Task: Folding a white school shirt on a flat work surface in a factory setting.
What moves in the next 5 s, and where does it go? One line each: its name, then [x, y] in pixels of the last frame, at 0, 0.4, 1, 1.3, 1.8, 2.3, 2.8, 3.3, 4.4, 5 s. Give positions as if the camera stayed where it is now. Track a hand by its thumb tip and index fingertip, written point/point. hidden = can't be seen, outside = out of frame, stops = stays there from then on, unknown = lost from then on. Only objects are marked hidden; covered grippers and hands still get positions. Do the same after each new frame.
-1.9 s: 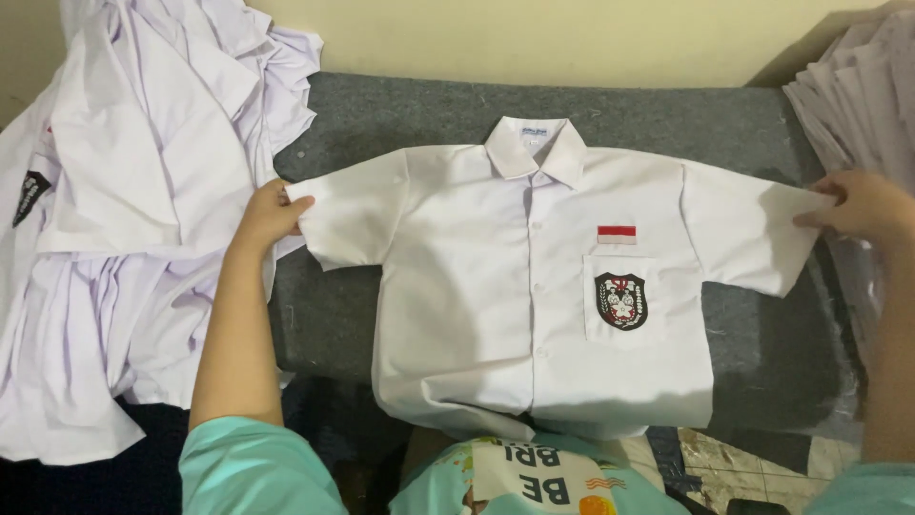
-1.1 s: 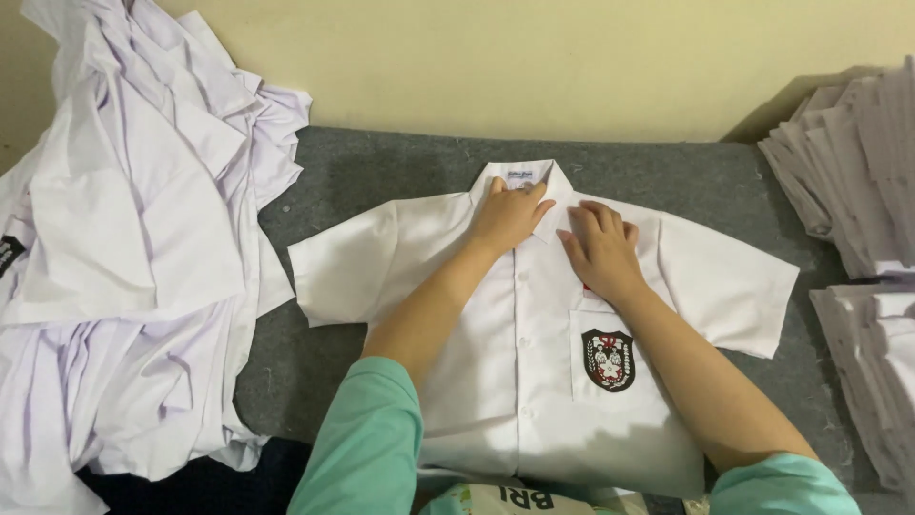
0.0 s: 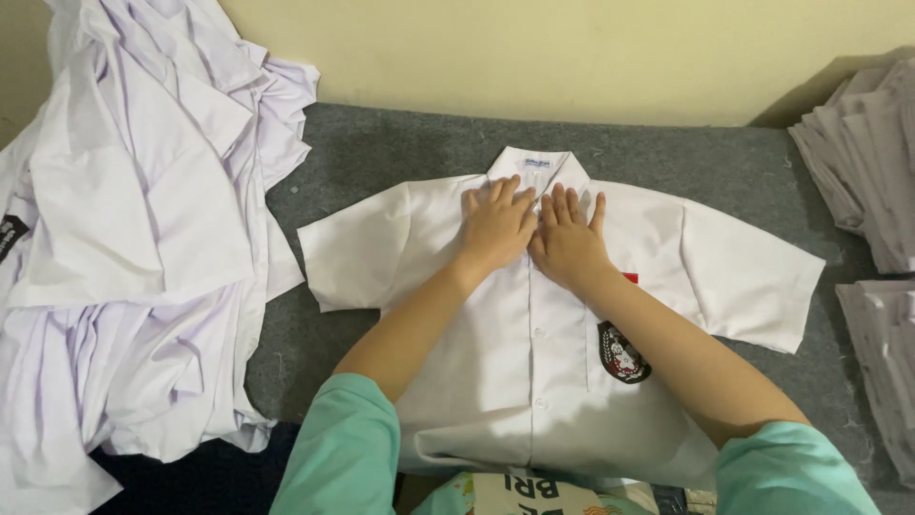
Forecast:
white short-sleeved school shirt: [539, 326] [537, 322] [538, 328] [538, 335] [534, 344] [536, 344] [540, 345] [542, 337] [524, 335] [527, 329]
left hand: [531, 214]/[533, 195] [530, 198]/[513, 163] [442, 203]/[424, 178] [338, 249]/[291, 220] [327, 292]/[318, 303] [317, 306]/[314, 309] [430, 260]/[418, 232] [504, 266]/[481, 223] [673, 198]/[673, 195] [704, 211]/[701, 185]
right hand: [534, 236]/[545, 201] [541, 196]/[563, 169] [627, 216]/[645, 192] [781, 278]/[825, 256] [791, 340]/[796, 346] [771, 338]/[796, 325] [669, 271]/[692, 236] [753, 236]/[749, 229] [802, 259]/[824, 248] [820, 249]/[840, 232]

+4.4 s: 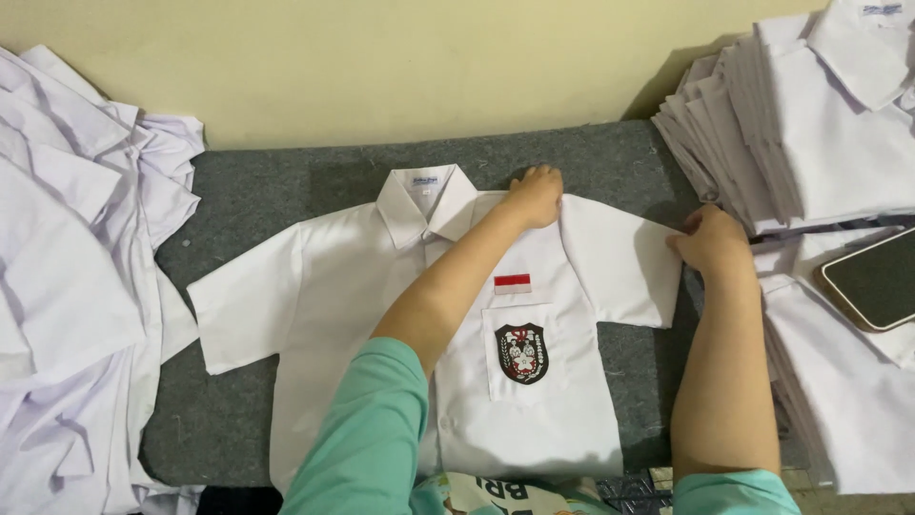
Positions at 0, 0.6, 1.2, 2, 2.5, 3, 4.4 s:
left hand: [556, 198]/[557, 194] [577, 206]/[571, 183] [321, 275]/[309, 249] [304, 280]/[278, 251] [329, 308]/[308, 269] [278, 305]/[268, 269] [552, 220]/[554, 195]
right hand: [671, 238]/[690, 225] [685, 226]/[701, 207] [569, 222]/[586, 202] [414, 268]/[421, 227] [299, 259]/[297, 232] [268, 293]/[276, 254] [541, 338]/[561, 294]

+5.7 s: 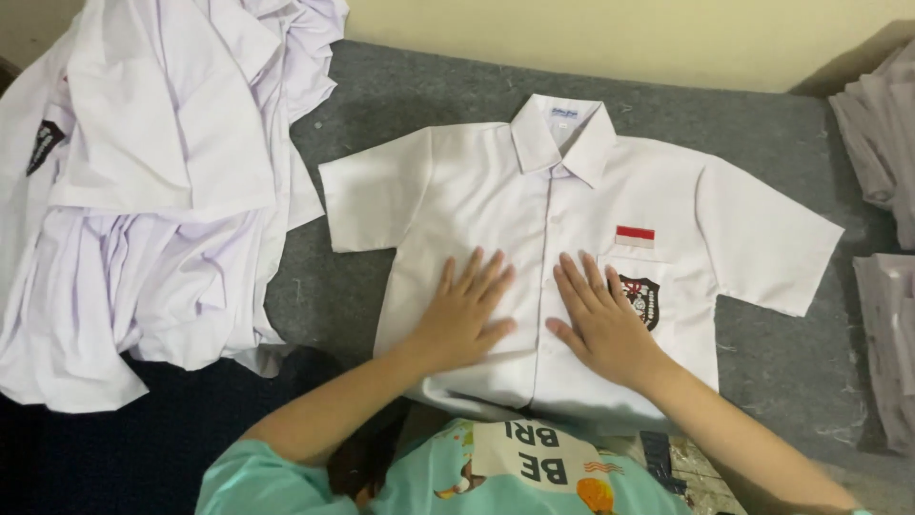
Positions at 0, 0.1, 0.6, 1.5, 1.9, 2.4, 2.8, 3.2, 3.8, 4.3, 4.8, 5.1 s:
white short-sleeved school shirt: [549, 283] [549, 284] [547, 283] [535, 279] [563, 235] [561, 177] [571, 180] [548, 226] [564, 258] [569, 239] [554, 222] [554, 222]
left hand: [515, 326]/[514, 272] [498, 384]/[520, 337] [524, 216]/[527, 196] [474, 93]/[454, 86] [336, 79]/[318, 94] [364, 132]/[343, 137] [350, 190]/[347, 199] [337, 371]/[298, 389] [456, 115]/[437, 94] [407, 7]/[404, 17] [406, 120]/[373, 84] [325, 259]/[310, 285]
right hand: [546, 326]/[555, 271] [546, 363]/[545, 308] [729, 384]/[749, 444] [732, 389]/[734, 415] [735, 159]/[762, 186] [626, 206]/[633, 183] [625, 382]/[657, 333] [764, 391]/[766, 377] [783, 195]/[803, 191] [777, 114]/[788, 140] [763, 166]/[789, 175] [759, 305]/[793, 330]

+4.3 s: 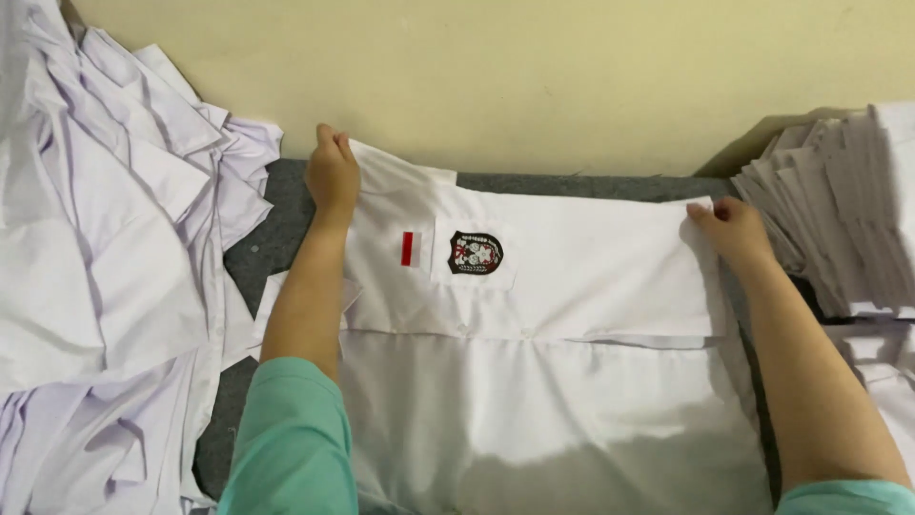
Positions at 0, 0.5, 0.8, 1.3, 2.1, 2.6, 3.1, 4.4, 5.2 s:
white short-sleeved school shirt: [526, 336] [508, 321] [508, 321] [509, 340] stops
left hand: [340, 135]/[338, 144] [347, 242]/[311, 208] [266, 407]/[251, 434] [287, 440]/[269, 439] [266, 408]/[237, 397] [348, 357]/[316, 322] [326, 337]/[328, 313] [329, 317]/[331, 305] [356, 310]/[325, 313]
right hand: [692, 206]/[707, 227] [691, 256]/[715, 258] [718, 395]/[755, 413] [749, 458]/[772, 490] [721, 358]/[728, 363] [712, 327]/[725, 344] [724, 328]/[735, 349] [708, 354]/[721, 338] [716, 325]/[737, 377]

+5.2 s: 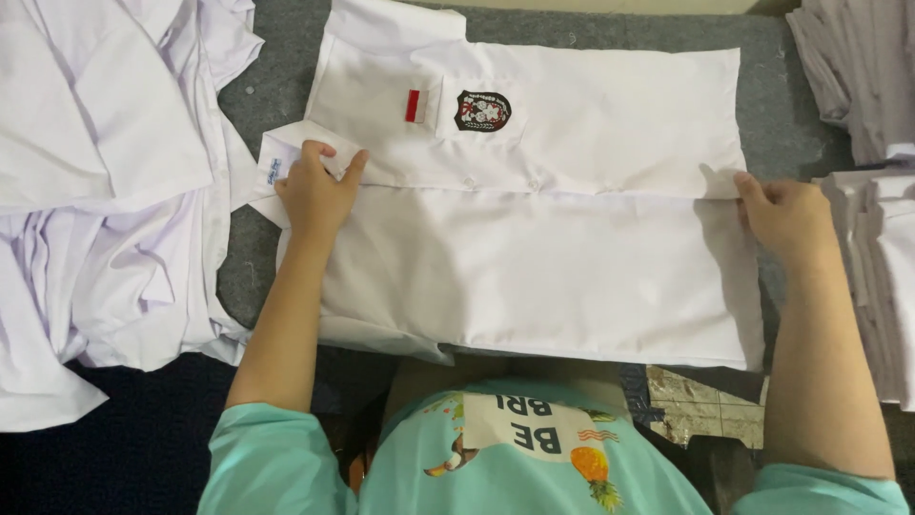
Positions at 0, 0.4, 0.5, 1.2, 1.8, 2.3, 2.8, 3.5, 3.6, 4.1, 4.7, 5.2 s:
white short-sleeved school shirt: [522, 196] [523, 194] [523, 194] [528, 196] [526, 204] [523, 214] [526, 211] [531, 199] [529, 196] [521, 202] [527, 199] [524, 266]
left hand: [364, 155]/[331, 159] [341, 161]/[334, 160] [342, 160]/[335, 162] [349, 166]/[339, 164] [343, 60]/[305, 52] [331, 29]/[333, 48] [329, 27]/[333, 43] [341, 36]/[314, 28] [375, 65]/[337, 37] [374, 160]/[365, 129] [302, 286]/[291, 312] [254, 376]/[274, 365]
right hand: [743, 174]/[753, 227] [732, 185]/[747, 198] [731, 186]/[739, 192] [723, 197]/[732, 194] [754, 83]/[768, 118] [720, 53]/[732, 84] [718, 48]/[730, 71] [728, 32]/[755, 40] [700, 53]/[731, 43] [698, 162]/[716, 134] [731, 323]/[766, 339] [801, 374]/[799, 348]

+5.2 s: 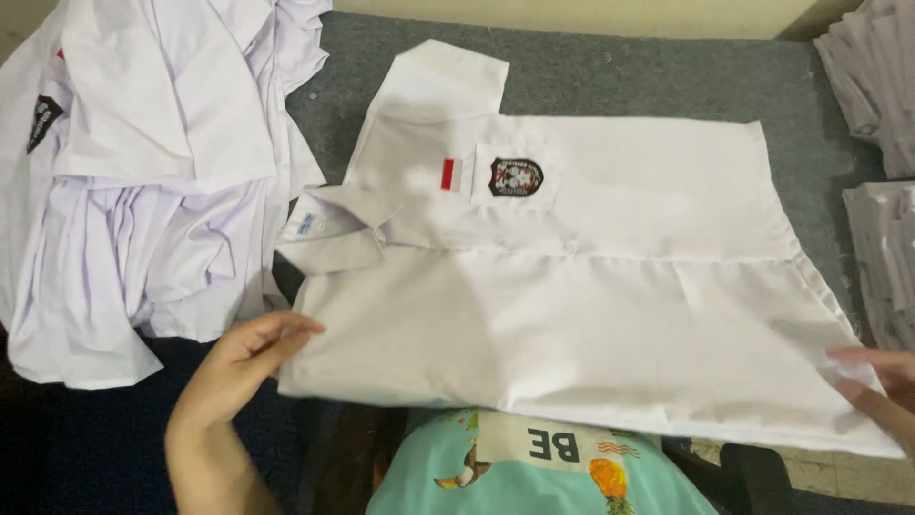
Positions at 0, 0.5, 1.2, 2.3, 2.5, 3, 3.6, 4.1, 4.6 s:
white short-sleeved school shirt: [555, 257] [557, 210] [545, 117] [558, 203] [558, 199] [569, 208] [570, 201] stops
left hand: [300, 337]/[318, 330] [242, 65]/[245, 40] [359, 218]/[341, 195] [335, 323]/[334, 301] [335, 238]/[323, 217] [439, 69]/[432, 89] [391, 57]/[374, 77] [389, 31]/[383, 54] [390, 39]/[371, 58]

